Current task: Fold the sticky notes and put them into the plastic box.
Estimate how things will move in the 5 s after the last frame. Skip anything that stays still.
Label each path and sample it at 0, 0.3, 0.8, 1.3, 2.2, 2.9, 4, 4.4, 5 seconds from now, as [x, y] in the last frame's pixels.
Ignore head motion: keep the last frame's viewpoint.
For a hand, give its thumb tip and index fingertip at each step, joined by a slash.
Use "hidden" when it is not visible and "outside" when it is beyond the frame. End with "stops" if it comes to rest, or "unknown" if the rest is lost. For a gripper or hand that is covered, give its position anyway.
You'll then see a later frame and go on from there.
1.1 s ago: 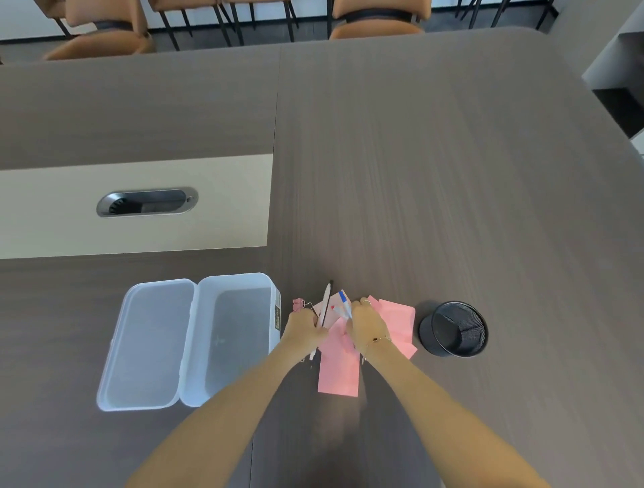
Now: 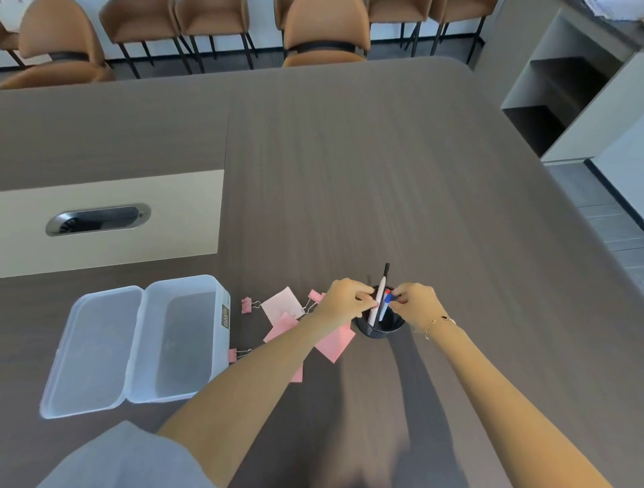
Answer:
pink sticky notes: [300, 327] [300, 327] [294, 332] [297, 329] [297, 301] [287, 315] [291, 310] [284, 295] [196, 309]
left hand: [368, 302]/[370, 312] [294, 301]/[295, 308] [297, 353]/[266, 347] [279, 335]/[275, 350] [284, 306]/[281, 309] [280, 318]/[280, 310] [274, 316]/[275, 306] [265, 297]/[264, 297] [173, 313]/[176, 312]
right hand: [395, 303]/[394, 306] [362, 295]/[369, 302] [321, 347]/[328, 312] [338, 377]/[341, 343] [315, 301]/[310, 296] [289, 318]/[295, 315] [299, 311]/[296, 307] [291, 299]/[292, 299] [211, 299]/[208, 291]

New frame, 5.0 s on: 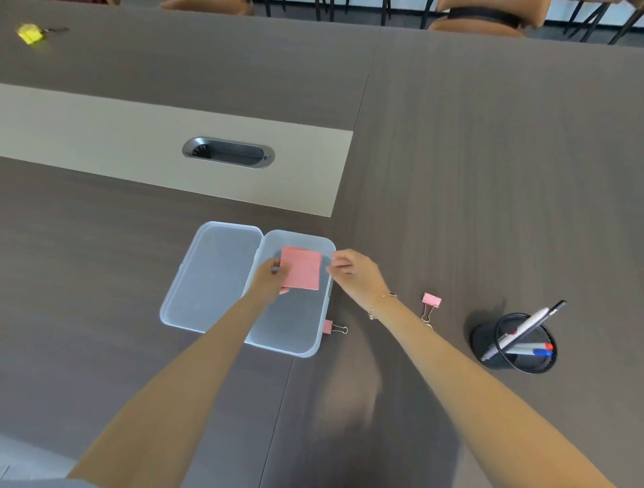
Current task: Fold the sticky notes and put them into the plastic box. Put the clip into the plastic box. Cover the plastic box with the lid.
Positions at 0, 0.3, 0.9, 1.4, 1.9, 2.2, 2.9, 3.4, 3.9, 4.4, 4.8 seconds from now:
pink binder clip: [353, 280] [353, 280] [353, 280] [353, 280] [363, 284] [368, 286] [284, 319] [269, 331] [269, 331] [269, 331] hidden
pink binder clip: [329, 327] [329, 327] hidden hidden hidden hidden [288, 330] [281, 341] [281, 341] [281, 341] hidden
pink binder clip: [432, 301] [432, 301] [430, 299] [438, 302] [398, 293] [373, 287] [307, 271] [305, 291] [303, 310] [303, 310] hidden
pink binder clip: [415, 341] [415, 341] [415, 341] [415, 341] [419, 337] [408, 341] [345, 335] [295, 330] [296, 329] [296, 329] hidden
translucent plastic box lid: [211, 276] [211, 276] [211, 276] [211, 276] [211, 276] [211, 276] [211, 276] [211, 276] [218, 277] [207, 263] [284, 291]
left hand: [286, 267]/[286, 266] [296, 265]/[301, 269] [345, 305]/[352, 293] [334, 320]/[340, 313] [358, 288]/[360, 256] [354, 295]/[354, 273] [291, 332]/[281, 330] [232, 269]/[247, 263] [199, 275]/[168, 269] [179, 224]/[197, 248] [274, 277]/[258, 249]
right hand: [333, 267]/[330, 257] [330, 265]/[319, 259] [434, 309]/[435, 297] [441, 304]/[440, 303] [411, 326]/[426, 323] [411, 337]/[415, 327] [306, 271]/[311, 268] [290, 311]/[295, 303] [318, 297]/[323, 257] [322, 284]/[330, 264] [323, 270]/[324, 298]

